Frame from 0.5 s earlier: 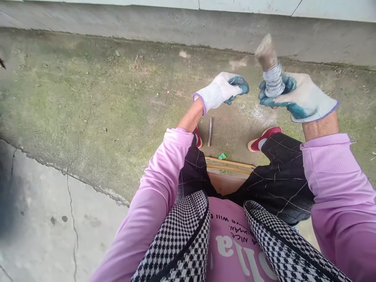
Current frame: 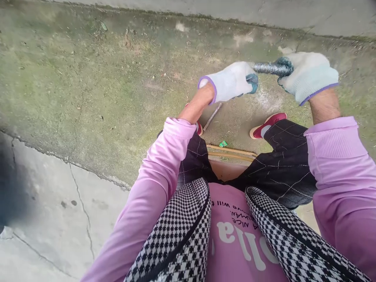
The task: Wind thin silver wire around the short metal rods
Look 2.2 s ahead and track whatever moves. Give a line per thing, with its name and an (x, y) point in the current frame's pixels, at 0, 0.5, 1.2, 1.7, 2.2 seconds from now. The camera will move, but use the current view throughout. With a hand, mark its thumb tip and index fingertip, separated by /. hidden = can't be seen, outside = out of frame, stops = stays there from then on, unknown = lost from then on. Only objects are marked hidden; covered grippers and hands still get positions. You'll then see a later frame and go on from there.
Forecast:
thick rod wound with silver wire: (267, 69) (270, 64) (248, 98) (302, 20) (250, 101)
thin short metal rod: (212, 117) (211, 115) (211, 113) (211, 107) hidden
left hand: (247, 85)/(243, 92) (244, 80)/(245, 83) (236, 82)/(235, 87) (254, 84)/(252, 90) unknown
right hand: (279, 83)/(275, 77) (260, 96)/(266, 80) (265, 104)/(264, 101) (266, 70)/(278, 50) (245, 100)/(249, 93)

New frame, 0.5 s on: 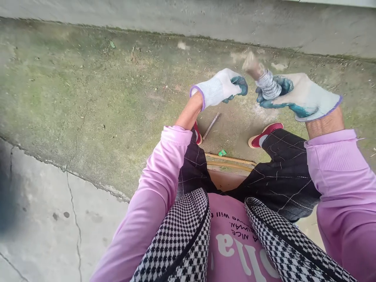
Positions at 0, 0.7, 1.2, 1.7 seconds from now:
thick rod wound with silver wire: (264, 81) (246, 110) (290, 46) (247, 113)
left hand: (242, 94)/(242, 97) (234, 96)/(233, 100) (251, 98)/(249, 103) unknown
right hand: (256, 109)/(261, 94) (263, 116)/(261, 112) (261, 86)/(271, 69) (243, 113)/(246, 106)

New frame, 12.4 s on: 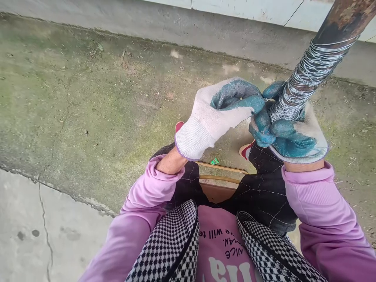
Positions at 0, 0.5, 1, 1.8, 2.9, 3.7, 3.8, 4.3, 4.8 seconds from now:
thick rod wound with silver wire: (308, 72) (300, 68) (299, 77) (310, 81) (297, 89) (302, 88) (301, 89) (293, 96) (286, 101)
left hand: (258, 105)/(253, 101) (247, 101)/(252, 100) (251, 114)/(252, 110) (253, 117)/(254, 101) (247, 115)/(252, 109) (258, 112)/(256, 107) (252, 112)/(254, 110) (244, 107)/(246, 105) (247, 115)/(246, 107)
right hand: (259, 126)/(262, 96) (267, 120)/(268, 72) (259, 110)/(268, 79) (262, 104)/(275, 96) (254, 104)/(264, 104) (259, 104)/(265, 102) (253, 104)/(263, 102) (247, 109)/(258, 102) (250, 113)/(252, 94)

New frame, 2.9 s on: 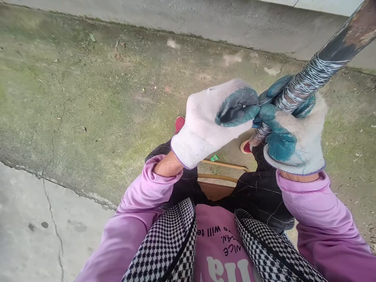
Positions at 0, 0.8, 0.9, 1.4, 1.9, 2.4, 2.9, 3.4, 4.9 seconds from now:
thick rod wound with silver wire: (305, 82) (312, 81) (310, 83) (300, 91) (291, 97) (304, 98) (300, 98) (298, 98) (239, 98)
left hand: (246, 112)/(253, 105) (258, 110)/(256, 104) (252, 109)/(254, 106) (243, 103)/(246, 101) (247, 112)/(246, 103) (248, 115)/(249, 103) (249, 112)/(251, 103) (246, 125)/(244, 112) (221, 105)/(221, 106)
right hand: (254, 101)/(265, 101) (260, 101)/(267, 98) (253, 101)/(265, 98) (246, 106)/(259, 98) (250, 110)/(253, 89) (244, 110)/(251, 95) (254, 104)/(264, 107) (249, 112)/(256, 113) (242, 109)/(245, 104)

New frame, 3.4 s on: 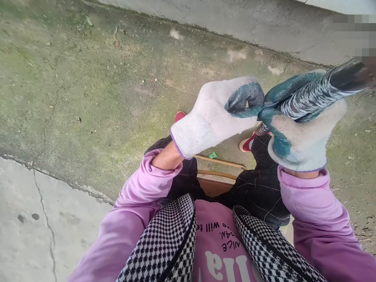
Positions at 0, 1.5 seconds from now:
thick rod wound with silver wire: (311, 96) (243, 96)
left hand: (252, 122)/(251, 109) (227, 101)/(227, 102)
right hand: (258, 109)/(265, 110) (245, 107)/(248, 102)

